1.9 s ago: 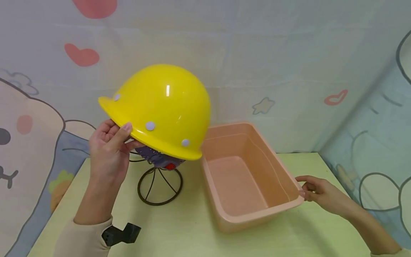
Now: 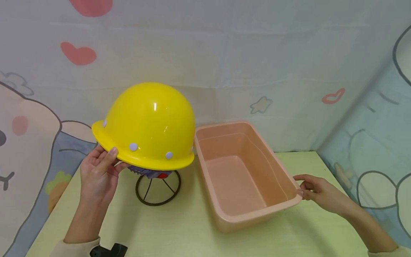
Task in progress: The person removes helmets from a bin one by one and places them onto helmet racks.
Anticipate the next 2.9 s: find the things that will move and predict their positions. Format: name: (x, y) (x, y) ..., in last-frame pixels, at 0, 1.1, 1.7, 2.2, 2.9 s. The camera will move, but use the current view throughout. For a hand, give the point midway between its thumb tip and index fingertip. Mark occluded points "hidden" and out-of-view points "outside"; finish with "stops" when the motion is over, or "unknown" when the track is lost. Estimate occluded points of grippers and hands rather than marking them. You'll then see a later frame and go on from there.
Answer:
left hand: (120, 142) (118, 151) (119, 158) (121, 162) (120, 162)

